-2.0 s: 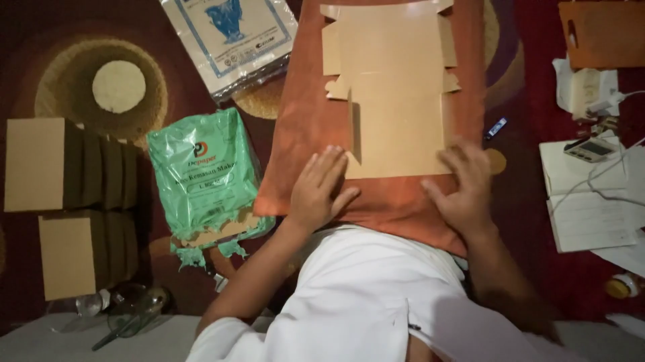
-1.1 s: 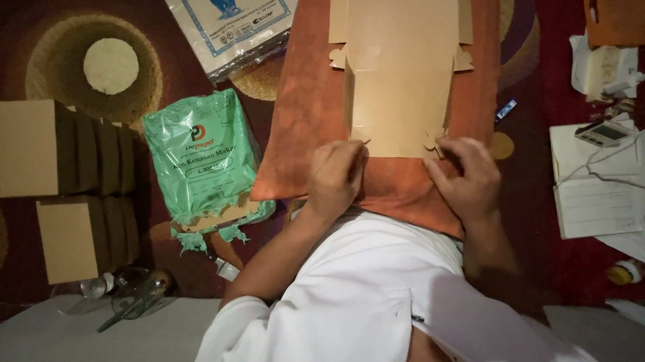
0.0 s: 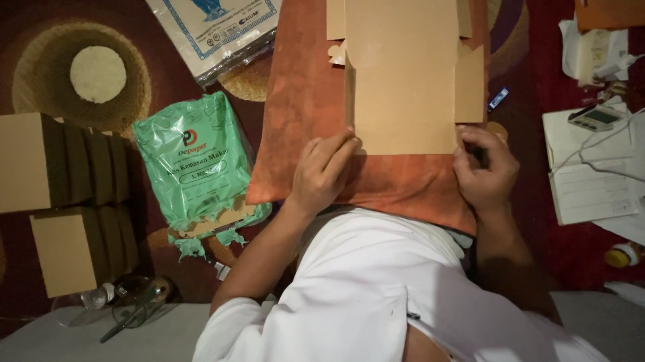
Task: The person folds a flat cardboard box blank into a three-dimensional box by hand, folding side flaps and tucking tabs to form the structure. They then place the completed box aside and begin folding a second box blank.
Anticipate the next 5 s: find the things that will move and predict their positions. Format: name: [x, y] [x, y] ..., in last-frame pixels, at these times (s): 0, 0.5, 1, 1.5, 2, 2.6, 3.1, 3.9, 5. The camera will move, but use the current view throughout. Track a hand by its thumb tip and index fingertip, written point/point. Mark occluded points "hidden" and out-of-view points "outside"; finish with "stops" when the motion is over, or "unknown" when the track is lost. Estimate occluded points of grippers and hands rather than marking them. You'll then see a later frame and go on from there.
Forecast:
brown cardboard box blank: [405, 64] [414, 69] [415, 68] [412, 60] [410, 48] [412, 47] [413, 45] [411, 82] [406, 72]
left hand: [352, 150]/[357, 140] [354, 146]/[359, 138] [364, 154]/[369, 140] [358, 146]/[361, 135] [367, 115]/[354, 121] [393, 117]/[397, 91] [353, 114]/[350, 109] [367, 138]/[366, 129] [348, 101]/[334, 87]
right hand: [458, 146]/[463, 135] [442, 174]/[439, 167] [441, 182]/[471, 134] [438, 167]/[440, 122] [451, 125]/[457, 125] [401, 124]/[416, 84] [461, 147]/[465, 113] [525, 110]/[518, 87] [447, 115]/[467, 86]

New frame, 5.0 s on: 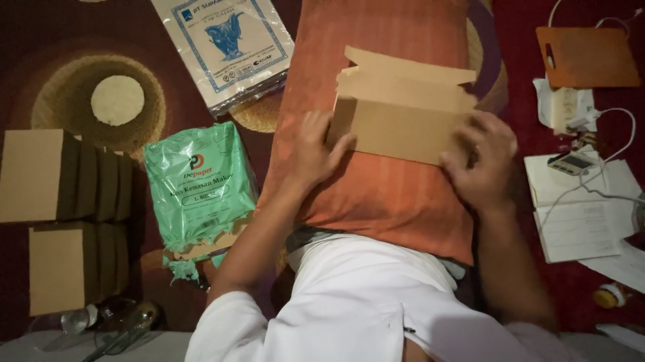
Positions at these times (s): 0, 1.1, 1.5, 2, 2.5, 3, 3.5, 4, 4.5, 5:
brown cardboard box blank: [403, 113] [401, 148] [400, 148] [401, 148] [398, 148] [394, 149] [394, 151] [391, 160] [389, 162] [394, 156]
left hand: [353, 135]/[341, 122] [341, 166]/[354, 136] [358, 162]/[357, 130] [330, 133]/[324, 129] [354, 121]/[330, 87] [352, 119]/[325, 77] [373, 124]/[363, 99] [353, 130]/[351, 101] [354, 132]/[348, 110] [348, 103]/[317, 72]
right hand: [439, 151]/[456, 128] [450, 162]/[467, 140] [435, 168]/[455, 134] [470, 148]/[487, 125] [441, 123]/[464, 99] [425, 121]/[435, 97] [432, 121]/[427, 107] [425, 131]/[424, 110] [423, 127]/[425, 112] [438, 102]/[460, 75]

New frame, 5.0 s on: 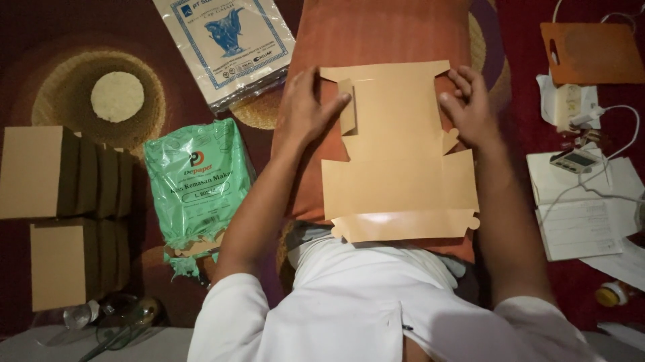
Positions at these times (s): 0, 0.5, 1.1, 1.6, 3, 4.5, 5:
brown cardboard box blank: [395, 153] [397, 154] [398, 155] [388, 172] [386, 195] [390, 164] [389, 187]
left hand: [350, 99]/[317, 67] [352, 98]/[342, 63] [361, 72]/[347, 43] [335, 87]/[350, 79] [351, 141]/[365, 111] [346, 143]/[338, 129] [336, 156]/[345, 141]
right hand: [440, 98]/[463, 71] [431, 95]/[439, 53] [421, 77]/[425, 48] [433, 90]/[425, 71] [425, 139]/[427, 109] [439, 153]/[446, 143] [442, 167]/[429, 140]

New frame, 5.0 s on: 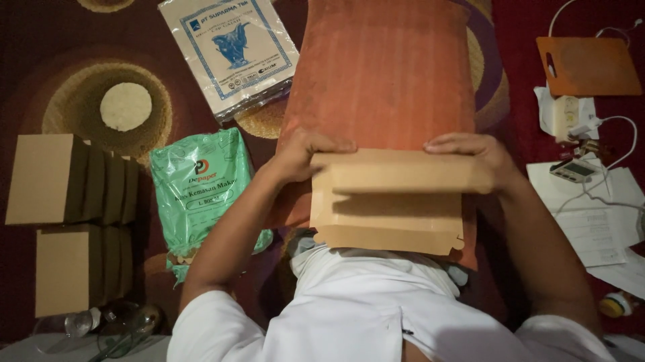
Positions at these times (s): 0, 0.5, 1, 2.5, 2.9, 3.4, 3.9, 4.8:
brown cardboard box blank: [393, 196] [388, 199] [387, 201] [349, 112] [349, 111] [362, 57] [357, 38] [377, 68]
left hand: [341, 166]/[350, 151] [346, 169]/[351, 167] [339, 167]/[348, 157] [286, 118]/[298, 126] [291, 123]/[298, 127] [312, 76]/[301, 54] [325, 76]/[324, 76] [407, 174]/[390, 177]
right hand: [445, 177]/[432, 151] [437, 173]/[418, 167] [435, 180]/[422, 161] [442, 160]/[439, 152] [442, 160]/[440, 151] [468, 103]/[449, 86] [417, 72]/[422, 62] [433, 71]/[443, 53]

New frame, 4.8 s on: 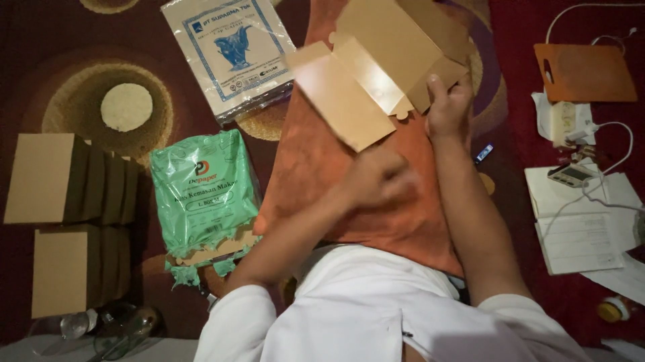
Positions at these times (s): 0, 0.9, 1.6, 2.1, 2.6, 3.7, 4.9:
brown cardboard box blank: [378, 72] [355, 66] [343, 64] [375, 57] [343, 80] [333, 82] [330, 82]
left hand: [408, 177]/[391, 180] [389, 90]/[388, 87] [385, 95]/[373, 80] [408, 127]/[416, 108] [394, 104]/[390, 102] [382, 104]/[390, 105] [388, 109]/[395, 105]
right hand: [433, 77]/[444, 59] [418, 84]/[431, 74] [382, 99]/[381, 91] [438, 103]/[462, 74] [418, 81]/[431, 63] [403, 102]/[409, 105] [394, 108]/[401, 107]

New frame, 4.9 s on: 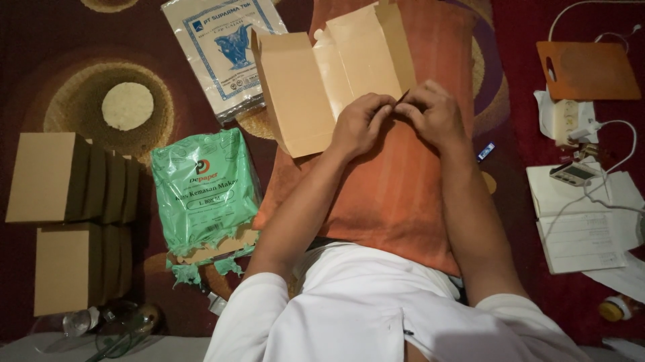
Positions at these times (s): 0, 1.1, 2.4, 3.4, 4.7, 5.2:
left hand: [389, 107]/[396, 103] [384, 105]/[391, 105] [390, 107]/[396, 106] [388, 107]/[392, 94] [382, 108]/[383, 98] [370, 113]/[377, 87]
right hand: [394, 106]/[402, 105] [407, 103]/[410, 104] [406, 104]/[410, 101] [409, 97]/[418, 82] [400, 98]/[397, 94] [408, 92]/[406, 93]

